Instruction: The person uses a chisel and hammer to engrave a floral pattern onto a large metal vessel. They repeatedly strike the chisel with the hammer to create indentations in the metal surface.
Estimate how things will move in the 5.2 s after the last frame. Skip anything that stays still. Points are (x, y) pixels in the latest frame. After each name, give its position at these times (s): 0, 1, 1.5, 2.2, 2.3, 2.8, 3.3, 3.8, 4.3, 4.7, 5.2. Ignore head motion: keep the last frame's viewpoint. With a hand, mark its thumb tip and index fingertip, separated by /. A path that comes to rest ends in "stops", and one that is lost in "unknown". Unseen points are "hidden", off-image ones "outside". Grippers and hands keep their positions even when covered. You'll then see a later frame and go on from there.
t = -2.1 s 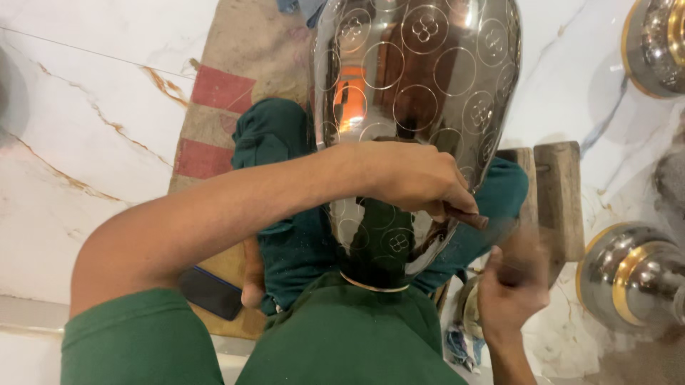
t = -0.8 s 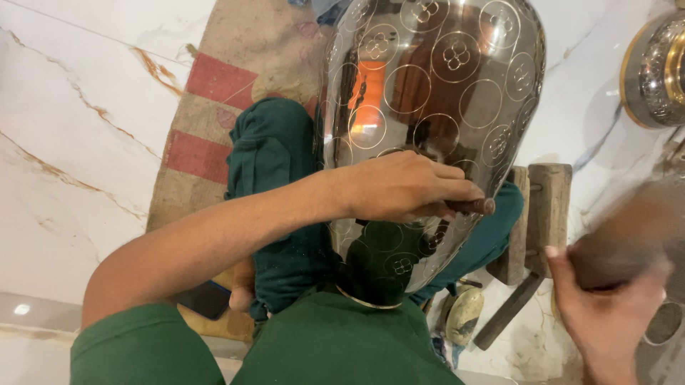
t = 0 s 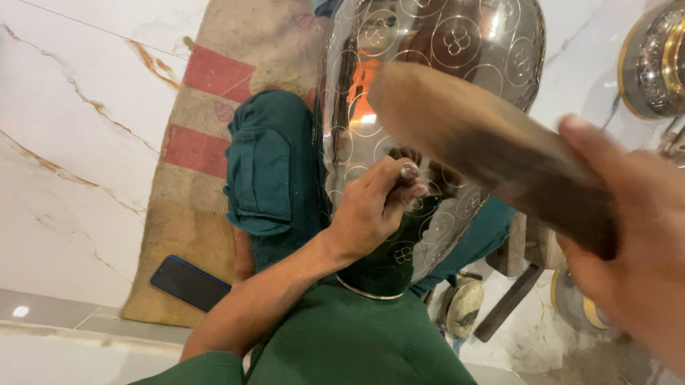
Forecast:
small metal chisel: (407, 175) (408, 188) (410, 215) (495, 200) (495, 202) (497, 231) (519, 59) (543, 155) (539, 155) (535, 156) (531, 156)
flat wooden mallet stick: (514, 163) (540, 179) (529, 205) (565, 228) (647, 259) (531, 261) (544, 266) (519, 213) (577, 171) (637, 162) (560, 185)
left hand: (417, 192)/(407, 175) (433, 190)/(416, 177) (426, 199)/(434, 189) (478, 216)/(499, 192) (475, 217)/(503, 192) (474, 238)/(503, 227) (531, 96)/(540, 57) (525, 172)/(559, 147) (508, 161)/(519, 140) (461, 166)/(462, 153) (524, 164)/(543, 142)
right hand: (572, 224)/(552, 140) (596, 213)/(557, 151) (593, 248)/(571, 177) (582, 263)/(609, 227) (572, 258)/(633, 236) (503, 268)/(549, 257) (493, 249)/(507, 240) (514, 245)/(541, 204) (611, 215)/(614, 158) (658, 176)/(614, 130) (585, 225)/(601, 178)

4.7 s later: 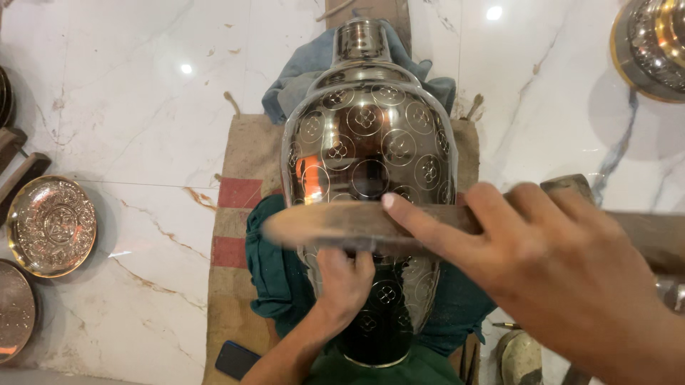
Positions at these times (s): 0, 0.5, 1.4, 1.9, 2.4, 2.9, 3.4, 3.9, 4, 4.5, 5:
small metal chisel: (412, 223) (406, 224) (429, 227) (396, 211) (349, 249) (348, 229) (366, 225) (386, 221) (398, 211) (423, 227) (413, 226)
flat wooden mallet stick: (449, 230) (488, 233) (578, 260) (489, 214) (403, 217) (457, 193) (408, 219) (459, 205) (480, 199) (547, 254) (475, 246)
left hand: (368, 239)/(361, 229) (403, 233)/(413, 210) (412, 242)/(440, 218) (392, 225)/(392, 201) (368, 239)/(358, 236) (368, 227)/(351, 221) (364, 238)/(360, 228) (391, 230)/(391, 216) (396, 231)/(399, 205) (403, 243)/(428, 219) (402, 245)/(423, 214)
right hand: (484, 236)/(411, 207) (534, 271)/(521, 220) (500, 273)/(526, 265) (527, 248)/(513, 190) (452, 222)/(384, 184) (508, 210)/(439, 171) (469, 225)/(399, 181) (502, 226)/(463, 179) (509, 235)/(510, 182) (498, 263)/(524, 261) (490, 285)/(495, 233)

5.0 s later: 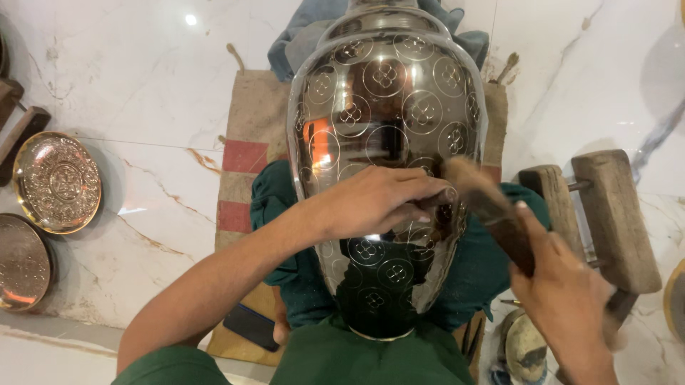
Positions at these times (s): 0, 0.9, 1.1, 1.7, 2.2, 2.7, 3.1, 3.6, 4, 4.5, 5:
small metal chisel: (438, 198) (374, 223) (362, 228) (368, 206) (367, 227) (422, 200) (457, 226) (443, 177) (448, 208) (423, 194) (368, 194)
flat wooden mallet stick: (501, 222) (491, 208) (457, 204) (501, 185) (431, 193) (516, 200) (583, 264) (552, 262) (579, 280) (517, 213) (476, 178)
left hand: (423, 219)/(451, 185) (398, 216)/(399, 195) (380, 220)/(375, 208) (388, 212)/(373, 202) (386, 215)/(380, 205) (417, 221)/(429, 192) (438, 242)/(467, 218) (437, 208)/(460, 173) (428, 223)/(463, 199) (408, 210)/(434, 176) (384, 207)/(378, 186)
right hand: (513, 265)/(526, 209) (549, 240)/(525, 168) (521, 232)/(452, 174) (558, 218)/(482, 161) (526, 227)/(459, 159) (554, 237)/(556, 173) (511, 265)/(542, 258) (500, 270)/(522, 274) (510, 261)/(553, 240) (548, 251)/(564, 198) (549, 228)/(507, 144)

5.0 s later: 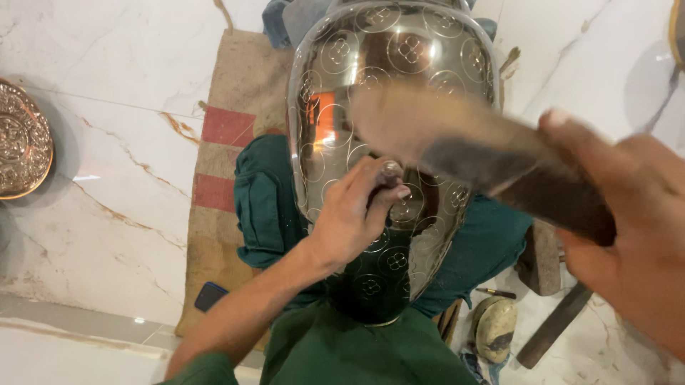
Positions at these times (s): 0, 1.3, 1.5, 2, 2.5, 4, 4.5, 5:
small metal chisel: (385, 178) hidden hidden (416, 188) (460, 191) (216, 170) (222, 166) (330, 109)
flat wooden mallet stick: (503, 169) (460, 171) (483, 200) (529, 191) (624, 207) (457, 279) (457, 279) (465, 261)
left hand: (400, 192)/(398, 170) (391, 198)/(381, 184) (385, 204)/(382, 191) (428, 190)/(426, 173) (449, 211)/(465, 184) (222, 149)/(217, 149) (230, 152)/(225, 147) (351, 135)/(347, 89)
right hand: (570, 225)/(546, 137) (526, 197)/(520, 107) (554, 218)/(489, 162) (586, 209)/(540, 159) (536, 233)/(590, 210) (488, 275)/(505, 253) (336, 336)/(347, 293) (446, 270)/(482, 242)

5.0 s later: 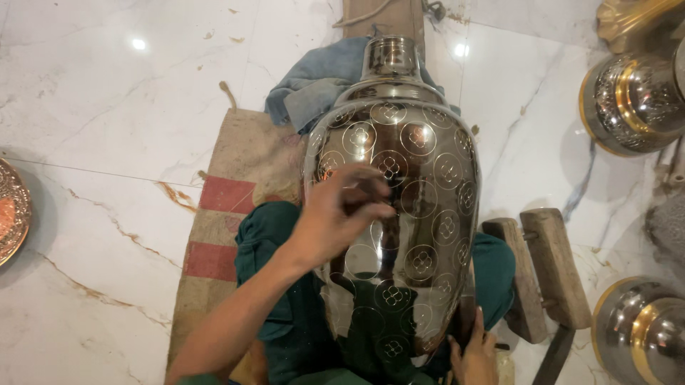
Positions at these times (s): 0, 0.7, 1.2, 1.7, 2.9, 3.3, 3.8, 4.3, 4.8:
small metal chisel: (366, 188) (429, 210) (363, 213) (370, 217) (444, 215) (424, 194) (367, 213) (358, 205) (367, 210)
flat wooden mallet stick: (466, 315) (554, 247) (464, 197) (445, 195) (596, 273) (586, 213) (446, 179) (453, 164) (443, 166)
left hand: (386, 209)/(379, 172) (413, 228)/(444, 202) (390, 216)/(377, 199) (394, 216)/(384, 203) (427, 231)/(461, 211) (419, 215)/(437, 186) (388, 210)/(375, 197) (385, 207)/(366, 199) (388, 207)/(371, 197)
right hand: (451, 326)/(480, 296) (536, 288)/(590, 241) (534, 227)/(474, 161) (522, 234)/(466, 159) (537, 285)/(588, 256) (553, 252)/(598, 205) (510, 187)/(442, 147) (535, 183)/(459, 136) (479, 180)/(411, 132)

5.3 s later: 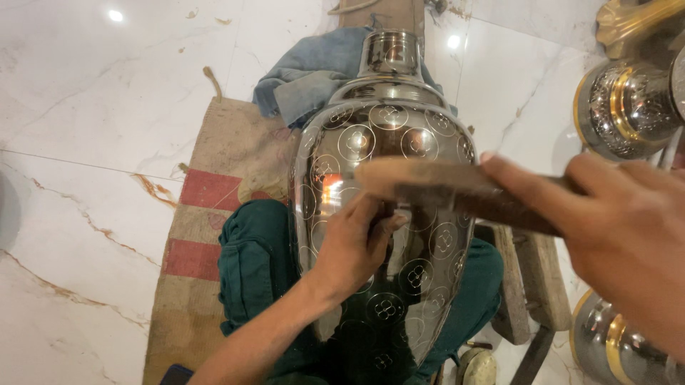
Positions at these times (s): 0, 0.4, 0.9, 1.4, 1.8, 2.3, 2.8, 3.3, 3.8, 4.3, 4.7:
small metal chisel: (380, 213) (438, 223) (409, 193) (427, 227) (420, 231) (359, 231) (359, 225) (366, 232) (415, 226) (441, 266) (438, 221)
flat wooden mallet stick: (487, 198) (521, 236) (542, 263) (606, 295) (587, 242) (434, 207) (441, 202) (453, 205) (506, 233) (573, 336) (534, 307)
left hand: (398, 217)/(392, 191) (426, 241)/(447, 217) (420, 229)/(431, 204) (414, 248)/(442, 219) (403, 251)/(431, 225) (382, 235)/(369, 222) (380, 230)/(363, 216) (387, 231)/(374, 222) (414, 248)/(422, 218) (425, 279)/(456, 262) (433, 253)/(459, 227)
right hand: (533, 212)/(501, 149) (528, 257)/(573, 218) (510, 296)/(563, 260) (534, 286)/(593, 272) (538, 294)/(574, 242) (516, 252)/(454, 175) (529, 234)/(452, 171) (511, 243)/(448, 170) (546, 276)/(540, 210) (502, 313)/(541, 310) (487, 317)/(543, 299)

